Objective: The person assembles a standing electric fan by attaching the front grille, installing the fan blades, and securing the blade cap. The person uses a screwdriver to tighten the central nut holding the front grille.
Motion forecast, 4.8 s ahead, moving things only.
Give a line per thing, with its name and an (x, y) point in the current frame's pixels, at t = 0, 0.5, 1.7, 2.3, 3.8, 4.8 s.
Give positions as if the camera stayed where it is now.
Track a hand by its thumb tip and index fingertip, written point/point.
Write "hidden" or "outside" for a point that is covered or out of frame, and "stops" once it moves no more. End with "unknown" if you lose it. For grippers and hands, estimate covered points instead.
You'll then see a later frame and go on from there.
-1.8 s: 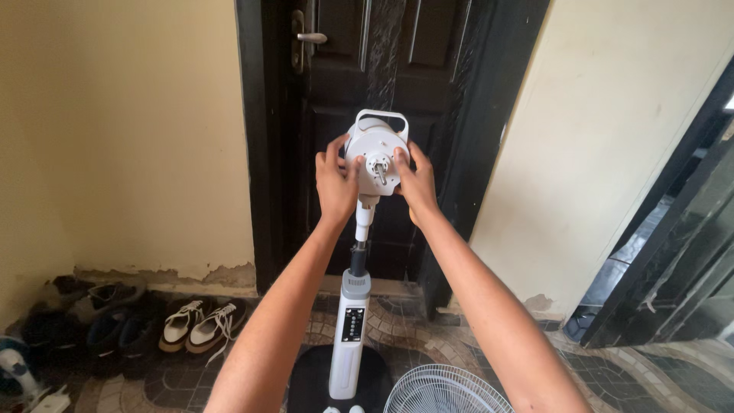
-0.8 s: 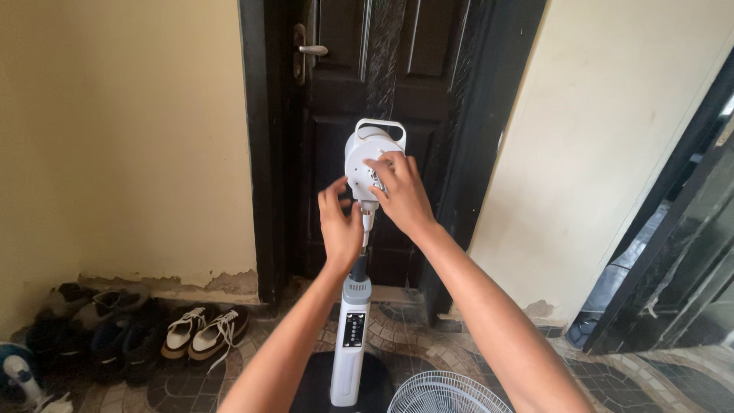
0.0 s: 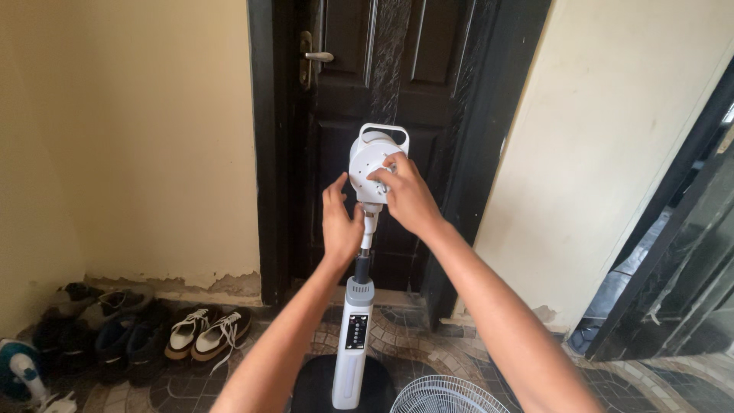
white wire fan grille: (450, 399) (450, 399) (450, 399) (450, 399) (450, 399) outside
left hand: (360, 206)/(342, 174) (349, 153)/(351, 149) (361, 170)/(353, 147) (359, 172)/(354, 150) (360, 352)/(357, 323) outside
right hand: (392, 190)/(373, 178) (410, 149)/(400, 152) (422, 146)/(407, 150) (396, 154)/(391, 150) (401, 315)/(409, 286) outside

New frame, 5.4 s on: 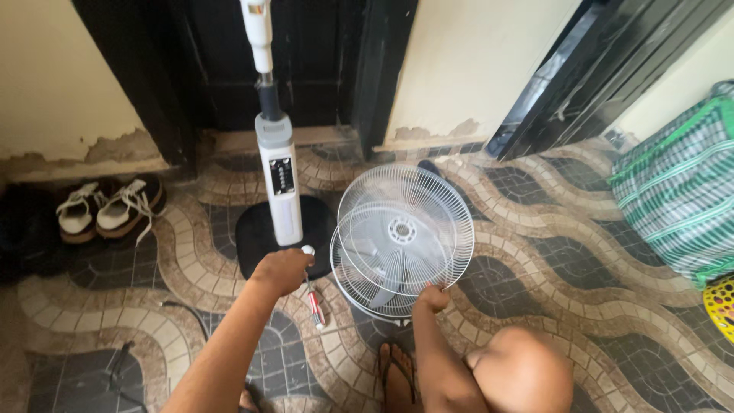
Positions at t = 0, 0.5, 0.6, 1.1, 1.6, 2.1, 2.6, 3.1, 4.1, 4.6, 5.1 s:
white wire fan grille: (403, 231) (439, 99) (447, 77) (346, 51) outside outside outside (195, 8) outside outside outside
left hand: (304, 275)/(311, 265) (318, 186)/(273, 135) (313, 154)/(259, 103) (155, 48)/(196, 53) (63, 92)/(102, 83) (93, 87)/(94, 68) (34, 70)/(79, 63) (38, 68)/(96, 68) (27, 74)/(72, 58) (42, 75)/(83, 57) (43, 66)/(72, 46)
right hand: (441, 281)/(437, 279) (518, 157)/(516, 149) (539, 131)/(537, 122) (508, 84)/(499, 76) (390, 139)/(368, 100) (399, 115)/(390, 88) (424, 80)/(427, 57) (441, 62)/(438, 39) (366, 111)/(346, 100) (371, 112)/(353, 97) (396, 95)/(374, 98)

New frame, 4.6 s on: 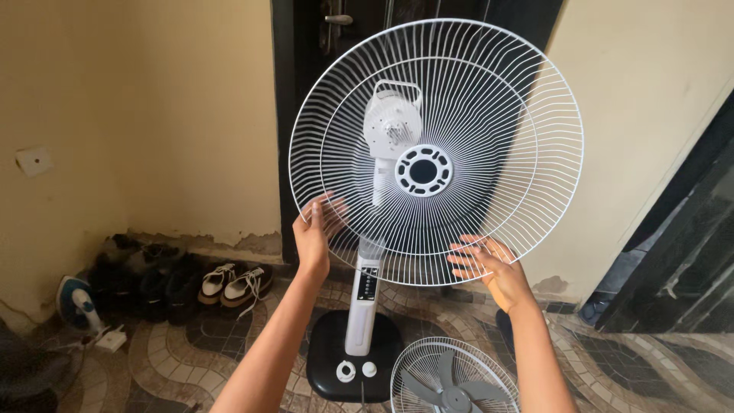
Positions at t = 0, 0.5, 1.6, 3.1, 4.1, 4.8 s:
white wire fan grille: (425, 169) (426, 179) (422, 273) (419, 155) (397, 145) (400, 134)
left hand: (315, 203)/(330, 196) (317, 199)/(328, 191) (358, 217)/(362, 209) (311, 199)/(317, 194) (299, 187)/(306, 177) (304, 174)/(311, 164)
right hand: (477, 250)/(465, 238) (496, 243)/(479, 241) (515, 249)/(508, 251) (475, 232)/(472, 221) (479, 194)/(498, 185) (469, 195)/(499, 169)

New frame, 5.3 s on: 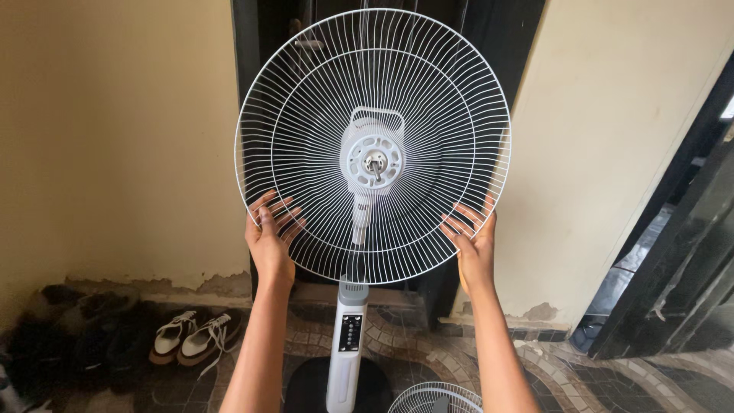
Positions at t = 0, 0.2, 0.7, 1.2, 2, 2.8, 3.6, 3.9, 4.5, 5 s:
left hand: (261, 210)/(272, 195) (262, 208)/(272, 194) (278, 210)/(250, 187) (275, 221)/(233, 189) (276, 221)/(242, 183) (275, 217)/(244, 190) (283, 212)/(237, 181) (289, 211)/(239, 183) stops
right hand: (456, 237)/(490, 194) (455, 237)/(488, 193) (461, 237)/(499, 198) (461, 233)/(501, 197) (462, 225)/(494, 198) (455, 229)/(497, 197) (451, 225)/(504, 199) (451, 238)/(496, 202) stops

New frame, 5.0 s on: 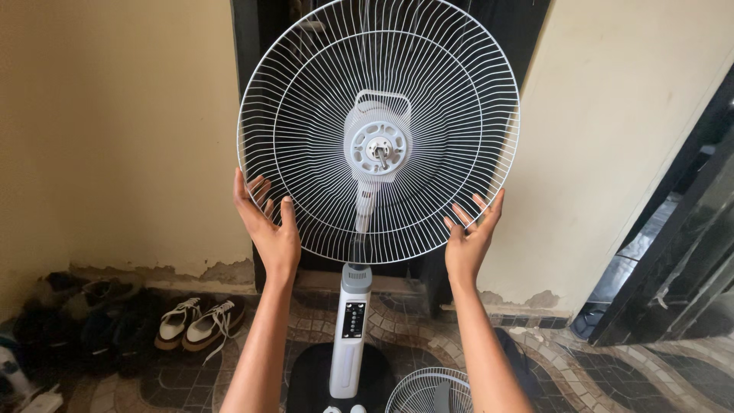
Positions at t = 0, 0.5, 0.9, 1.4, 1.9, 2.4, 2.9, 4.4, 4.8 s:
left hand: (286, 197)/(235, 170) (282, 199)/(226, 173) (271, 214)/(225, 173) (261, 208)/(239, 167) (261, 209)/(240, 164) (263, 205)/(238, 165) (261, 211)/(240, 169) (267, 208)/(240, 168) (267, 209)/(239, 164)
right hand: (459, 225)/(502, 189) (457, 224)/(507, 191) (461, 225)/(509, 194) (477, 217)/(509, 186) (472, 219)/(508, 184) stops

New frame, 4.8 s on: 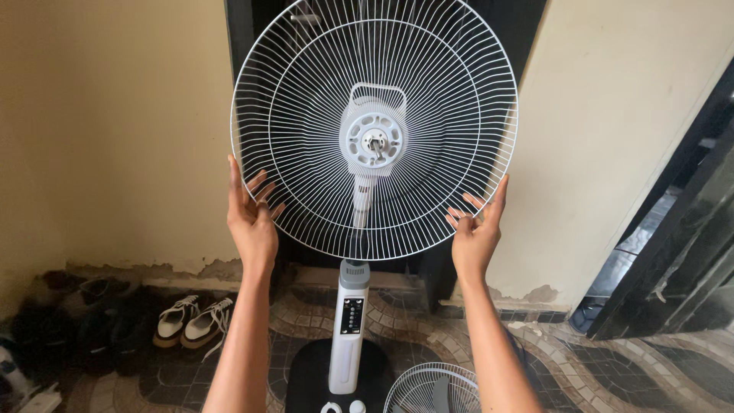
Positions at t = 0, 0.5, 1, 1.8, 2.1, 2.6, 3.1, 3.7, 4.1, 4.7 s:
right hand: (470, 216)/(508, 178) (464, 220)/(504, 181) (459, 220)/(501, 182) (459, 220)/(502, 183) (458, 220)/(501, 183) (461, 220)/(504, 178) (462, 221)/(501, 183) (460, 219)/(502, 180) (460, 216)/(502, 179) (472, 205)/(495, 185)

